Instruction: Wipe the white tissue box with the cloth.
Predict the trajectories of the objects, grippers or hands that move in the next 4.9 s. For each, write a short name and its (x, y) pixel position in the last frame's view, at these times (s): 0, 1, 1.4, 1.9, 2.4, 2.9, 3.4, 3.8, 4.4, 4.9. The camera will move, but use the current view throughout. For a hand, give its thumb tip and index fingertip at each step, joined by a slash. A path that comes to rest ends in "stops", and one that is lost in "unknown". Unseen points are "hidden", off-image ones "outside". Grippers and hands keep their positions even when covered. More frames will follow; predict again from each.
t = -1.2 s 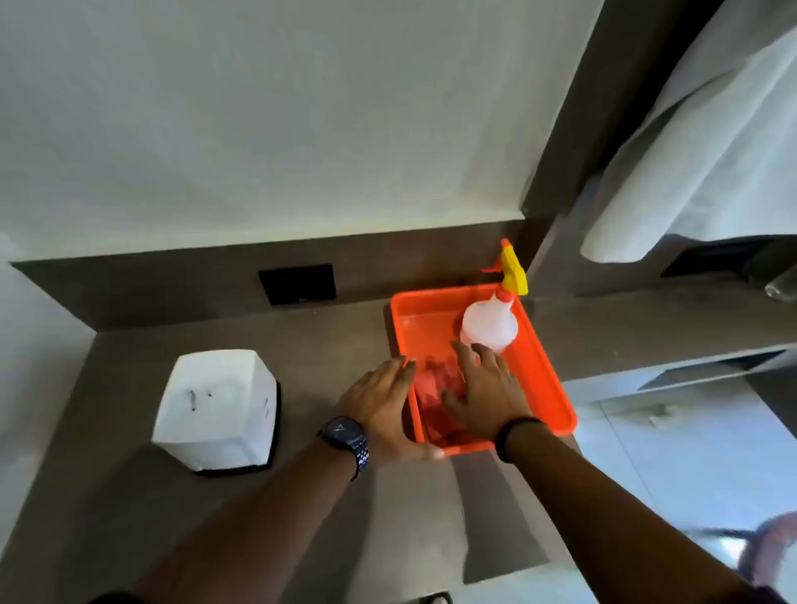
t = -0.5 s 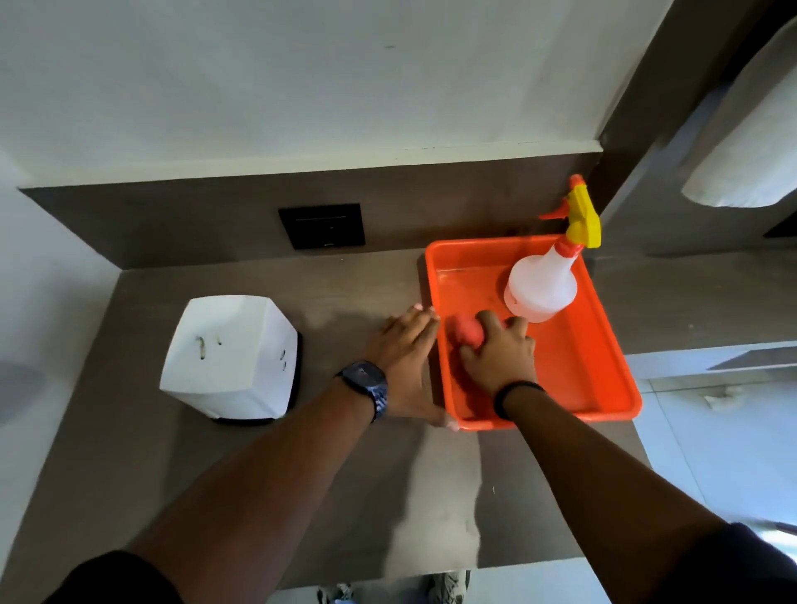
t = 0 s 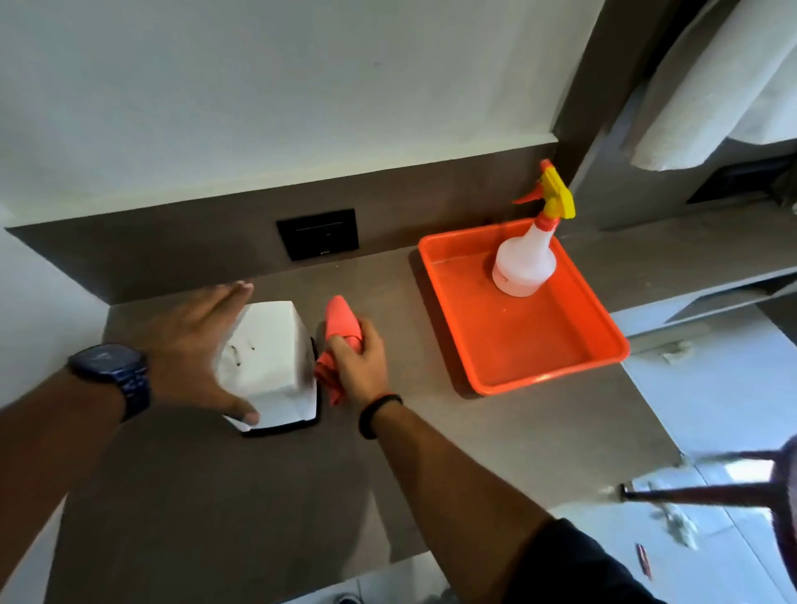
coral-red cloth: (339, 339) (299, 330) (303, 356) (311, 360) (315, 341) (308, 328) (301, 310) (315, 362) (239, 322) (241, 317)
white tissue box: (270, 367) (261, 381) (261, 381) (264, 381) (273, 373) (270, 373) (273, 374) (269, 374) (250, 388) (243, 387)
left hand: (261, 427)/(251, 280) (262, 426)/(262, 304) (262, 430)/(264, 309) (265, 427)/(263, 304) (280, 414)/(265, 298) (276, 415)/(262, 301) (275, 417)/(268, 306) (276, 414)/(262, 298) (255, 419)/(198, 276) (261, 413)/(188, 276)
right hand: (332, 345)/(337, 326) (290, 315)/(301, 307) (294, 348)/(303, 329) (303, 350)/(310, 339) (306, 330)/(310, 328) (296, 323)/(307, 308) (292, 304)/(294, 295) (308, 344)/(297, 351) (214, 358)/(221, 314) (235, 335)/(239, 303)

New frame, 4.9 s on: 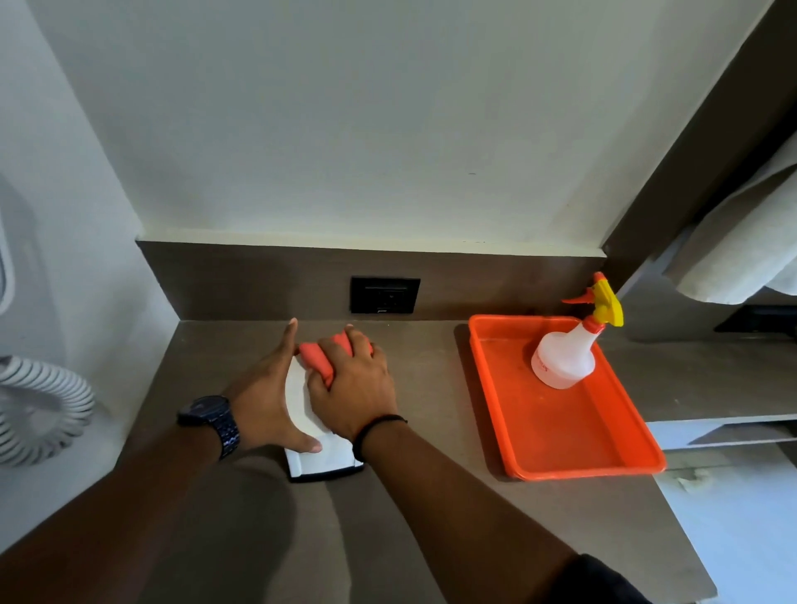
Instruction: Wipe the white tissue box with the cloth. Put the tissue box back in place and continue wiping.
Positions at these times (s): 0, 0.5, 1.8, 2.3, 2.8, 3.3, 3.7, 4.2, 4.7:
coral-red cloth: (324, 356) (339, 366) (441, 373) (356, 386) (354, 360) (355, 352) (355, 381) (356, 377) (506, 350)
white tissue box: (314, 421) (325, 415) (320, 405) stops
left hand: (324, 450)/(290, 311) (333, 446)/(294, 317) (352, 375)/(304, 360) (338, 450)/(332, 336) (336, 449)/(334, 339) (331, 446)/(335, 344) (335, 439)/(334, 340) (330, 442)/(335, 337) (435, 417)/(407, 305)
right hand: (313, 371)/(319, 343) (331, 386)/(333, 353) (441, 357)/(442, 351) (351, 386)/(362, 365) (353, 356)/(355, 341) (351, 351)/(352, 333) (353, 377)/(353, 362) (358, 372)/(353, 368) (504, 351)/(501, 347)

